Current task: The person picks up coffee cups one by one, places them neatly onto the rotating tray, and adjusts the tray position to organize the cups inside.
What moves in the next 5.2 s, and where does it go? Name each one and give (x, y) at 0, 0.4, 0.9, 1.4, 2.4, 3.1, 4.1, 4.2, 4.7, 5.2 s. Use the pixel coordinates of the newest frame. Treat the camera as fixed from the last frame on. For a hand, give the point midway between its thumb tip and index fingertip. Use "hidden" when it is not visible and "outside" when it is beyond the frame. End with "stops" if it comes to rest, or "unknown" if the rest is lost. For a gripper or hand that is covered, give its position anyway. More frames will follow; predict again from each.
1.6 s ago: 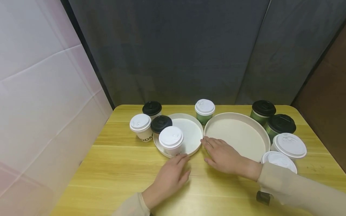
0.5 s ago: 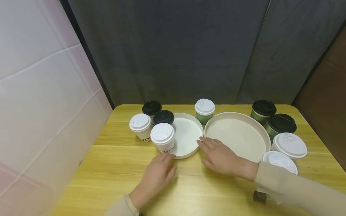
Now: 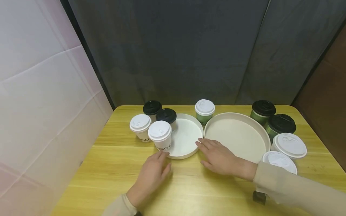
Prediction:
white cup with white lid: (161, 136) (159, 133) (160, 129) (161, 129) (163, 126) stops
brown cup with black lid: (168, 119) (170, 118) (173, 117) stops
left hand: (162, 157) (158, 155) (153, 152) (151, 150) (143, 138) (134, 123) (133, 121) (133, 121) (129, 123) (129, 125)
right hand: (191, 151) (190, 153) (186, 158) (185, 161) (170, 159) (155, 156) (150, 154) (150, 154) (149, 154) (147, 152)

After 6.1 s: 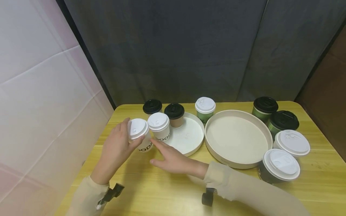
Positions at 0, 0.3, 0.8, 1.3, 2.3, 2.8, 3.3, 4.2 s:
white cup with white lid: (140, 135) (141, 136) (145, 137) (150, 138) (164, 138) (169, 136) (172, 137) (174, 137)
left hand: (129, 129) (130, 129) (135, 130) (140, 130) (154, 131) (159, 131) (163, 132) (165, 134)
right hand: (143, 147) (143, 147) (149, 144) (153, 142) (164, 139) (170, 138) (172, 138) (175, 139)

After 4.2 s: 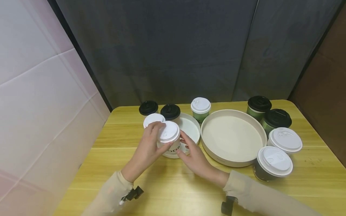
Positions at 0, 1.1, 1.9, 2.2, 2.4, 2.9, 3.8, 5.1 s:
left hand: (161, 134) (163, 138) (164, 138) (164, 139) (166, 140) (179, 158) (182, 167) (173, 170)
right hand: (171, 139) (172, 141) (173, 142) (175, 142) (176, 143) (185, 152) (191, 153) unknown

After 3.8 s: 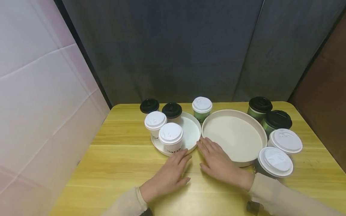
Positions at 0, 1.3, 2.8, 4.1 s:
white cup with white lid: (156, 124) (158, 117) (164, 113) (165, 112)
brown cup with black lid: (172, 113) (178, 114) (184, 116) (184, 115)
white cup with white lid: (171, 138) (166, 137) (160, 132) (159, 131)
left hand: (183, 166) (173, 169) (160, 159) (159, 150)

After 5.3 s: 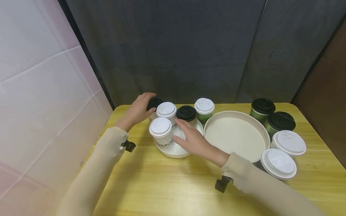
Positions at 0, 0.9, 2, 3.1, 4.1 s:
white cup with black lid: (154, 108) (154, 108) (152, 109) (145, 108) (150, 99)
left hand: (148, 102) (147, 104) (144, 104) (137, 100) (141, 91)
right hand: (167, 127) (163, 123) (163, 127) (163, 128) (162, 120)

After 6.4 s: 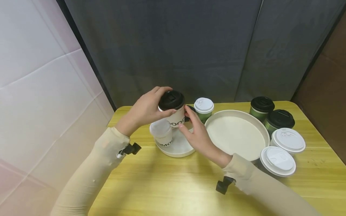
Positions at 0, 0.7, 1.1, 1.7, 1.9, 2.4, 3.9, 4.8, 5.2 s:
white cup with black lid: (174, 109) (178, 113) (181, 118) (183, 123) (184, 125) (185, 128) (186, 134) stops
left hand: (166, 101) (171, 106) (173, 112) (176, 118) (177, 120) (178, 122) (179, 129) stops
right hand: (175, 114) (179, 118) (181, 123) (184, 127) (185, 129) (186, 132) (186, 139) stops

